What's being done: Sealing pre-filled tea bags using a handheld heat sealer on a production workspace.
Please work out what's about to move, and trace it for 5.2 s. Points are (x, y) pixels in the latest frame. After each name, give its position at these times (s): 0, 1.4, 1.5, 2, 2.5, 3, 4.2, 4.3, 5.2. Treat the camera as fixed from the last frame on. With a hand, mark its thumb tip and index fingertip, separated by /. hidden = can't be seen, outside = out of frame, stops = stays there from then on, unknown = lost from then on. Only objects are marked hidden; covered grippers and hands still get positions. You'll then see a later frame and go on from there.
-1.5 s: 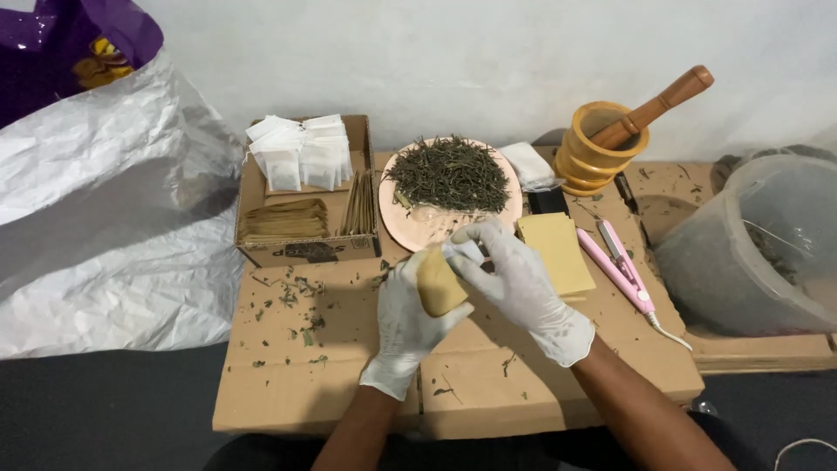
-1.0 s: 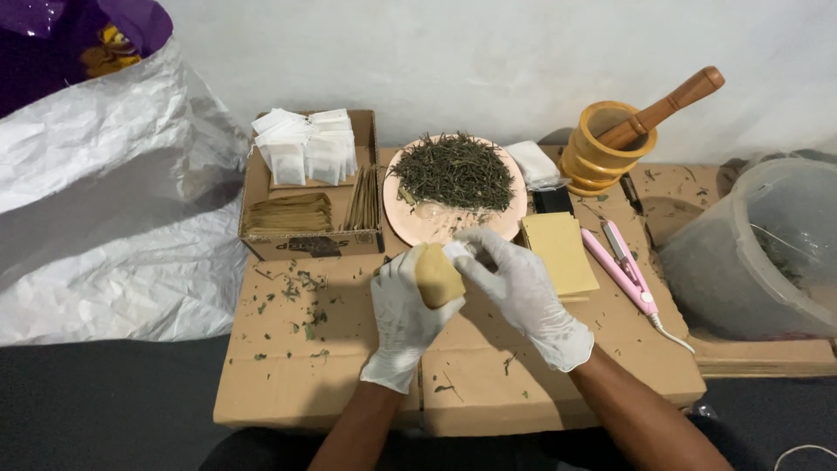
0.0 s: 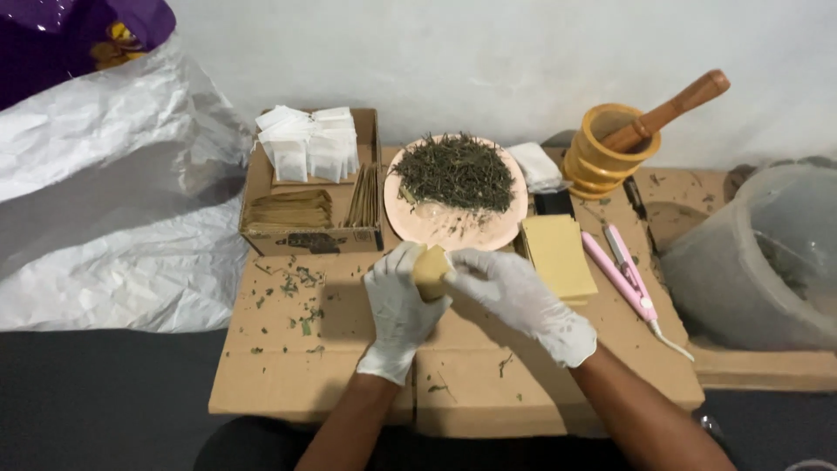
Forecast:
brown kraft paper pouch: (430, 272) (460, 273) (459, 281) (454, 286) (442, 264) (458, 261) (464, 307) (463, 308) (464, 333)
left hand: (442, 291)/(423, 245) (439, 283)/(443, 282) (436, 286)/(442, 287) (435, 297)/(435, 291) (425, 275)/(426, 263) (445, 288)/(442, 276) (474, 310)/(467, 312) (474, 306)/(467, 312) (462, 298)/(458, 307)
right hand: (444, 280)/(442, 271) (491, 283)/(478, 289) (486, 281)/(465, 285) (495, 303)/(475, 300) (499, 273)/(488, 244) (447, 279)/(463, 260) (460, 319)/(464, 316) (456, 312)/(460, 311) (468, 308)/(479, 325)

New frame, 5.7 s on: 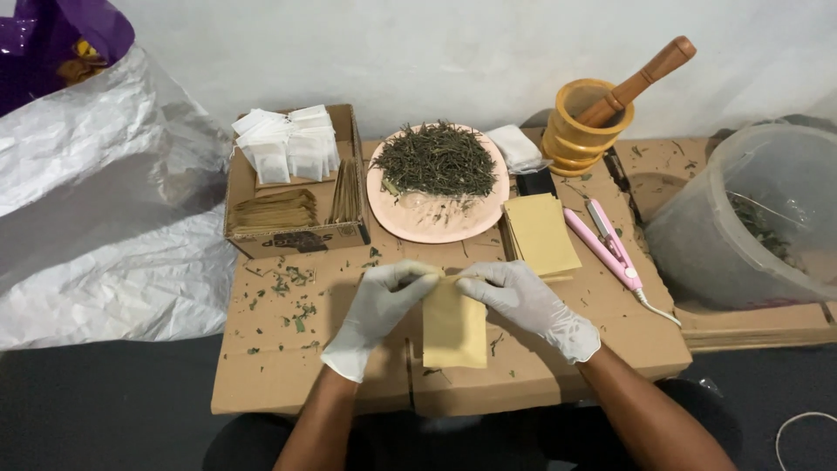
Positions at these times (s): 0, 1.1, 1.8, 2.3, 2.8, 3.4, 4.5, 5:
brown kraft paper pouch: (454, 322) (444, 280) (425, 270) (437, 281) (444, 291) (448, 290) (444, 278) (441, 273)
pink handheld heat sealer: (605, 246) (605, 246) (610, 243) (575, 262) (486, 284) (481, 275) (479, 267) (474, 262)
left hand: (440, 279)/(443, 277) (447, 294)/(442, 296) (435, 278)/(423, 294) (433, 290)/(437, 294) (456, 300)/(456, 292) (442, 301)/(444, 297) (446, 279)/(445, 249) (448, 273)/(446, 243)
right hand: (454, 283)/(449, 286) (573, 226)/(590, 200) (594, 249)/(617, 242) (561, 283)/(552, 248) (469, 306)/(473, 269) (465, 291)/(462, 267) (464, 281)/(457, 258) (464, 278)/(454, 254)

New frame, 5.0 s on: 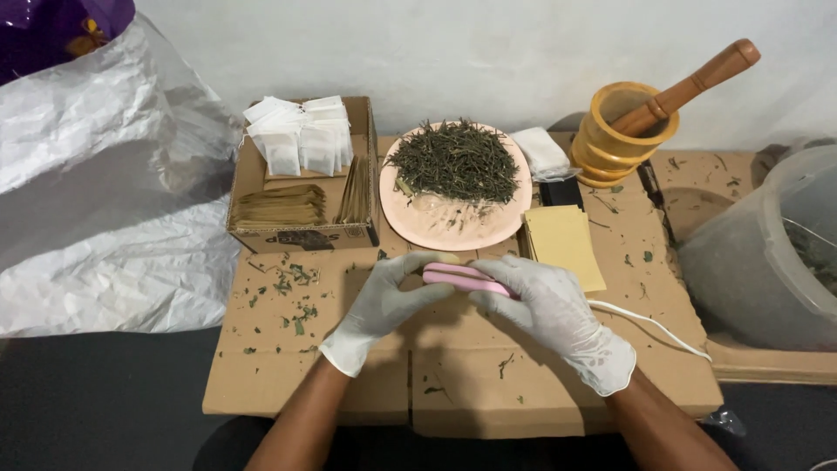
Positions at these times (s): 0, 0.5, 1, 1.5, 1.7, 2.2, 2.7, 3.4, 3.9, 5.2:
left hand: (459, 290)/(459, 257) (467, 299)/(470, 293) (470, 301)/(472, 295) (467, 296)/(468, 293) (469, 297)/(471, 292) (466, 299)/(468, 291) (458, 305)/(456, 304) (463, 292)/(465, 293) (463, 292)/(465, 295) (461, 289)/(464, 288)

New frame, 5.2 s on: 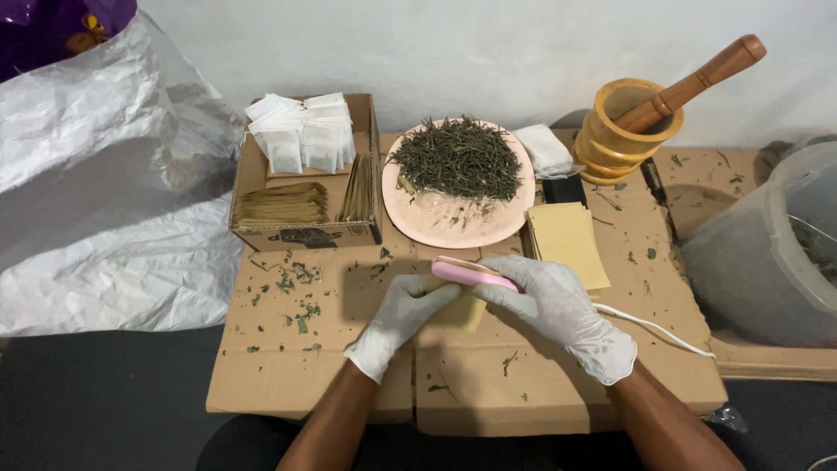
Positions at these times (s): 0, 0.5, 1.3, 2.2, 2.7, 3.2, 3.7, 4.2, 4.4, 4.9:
left hand: (464, 285)/(467, 285) (462, 283)/(464, 286) (464, 282)/(465, 291) (463, 279)/(465, 288) (453, 285)/(452, 297) (453, 287)/(438, 309) (456, 288)/(432, 311) (457, 285)/(445, 306) (457, 287)/(450, 301) (459, 293)/(457, 293)
right hand: (473, 292)/(468, 263) (475, 293)/(470, 265) (478, 291)/(470, 263) (476, 290)/(469, 262) (471, 290)/(469, 261) (468, 290)/(468, 264) (471, 287)/(470, 263) (474, 287)/(473, 262) (464, 289)/(459, 273) (476, 286)/(475, 293)

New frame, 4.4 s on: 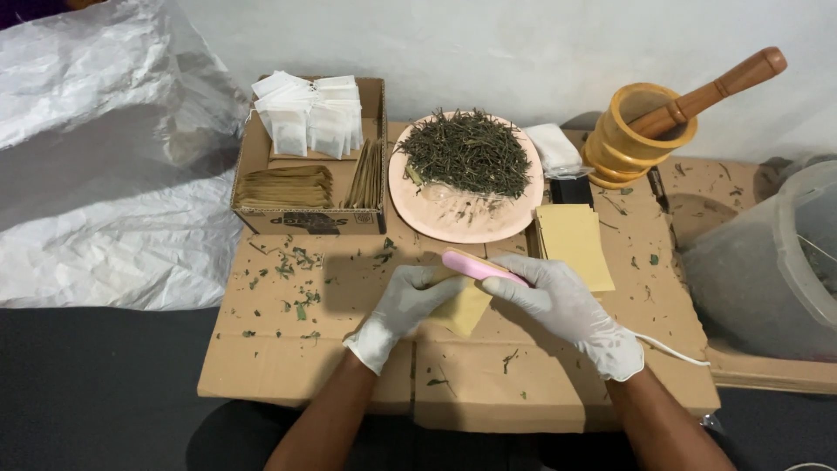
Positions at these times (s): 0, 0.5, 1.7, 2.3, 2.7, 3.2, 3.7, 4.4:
right hand: (474, 285)/(468, 269) (484, 283)/(482, 290) (492, 275)/(497, 298) (483, 280)/(486, 292) (480, 284)/(479, 265) stops

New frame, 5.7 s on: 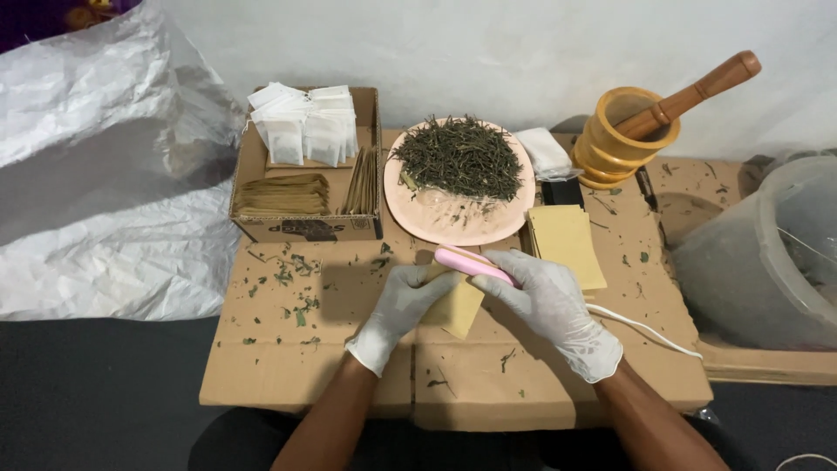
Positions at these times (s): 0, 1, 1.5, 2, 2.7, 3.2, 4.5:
brown kraft paper pouch: (455, 298) (454, 297) (452, 297) (455, 296) (456, 298) (452, 298) (437, 280)
pink handheld heat sealer: (494, 273) (493, 273) (493, 275) (496, 275) (499, 276) (514, 280) (632, 260)
left hand: (467, 273)/(461, 288) (459, 277)/(453, 296) (461, 278)/(455, 295) (463, 280)/(453, 300) (463, 284)/(456, 299) (459, 286)/(453, 305) (439, 267)/(435, 290)
right hand: (475, 282)/(475, 258) (471, 282)/(474, 258) (469, 283)/(473, 260) (469, 281)/(466, 273) (472, 285)/(478, 292) (491, 283)/(484, 277) (611, 263)/(640, 248)

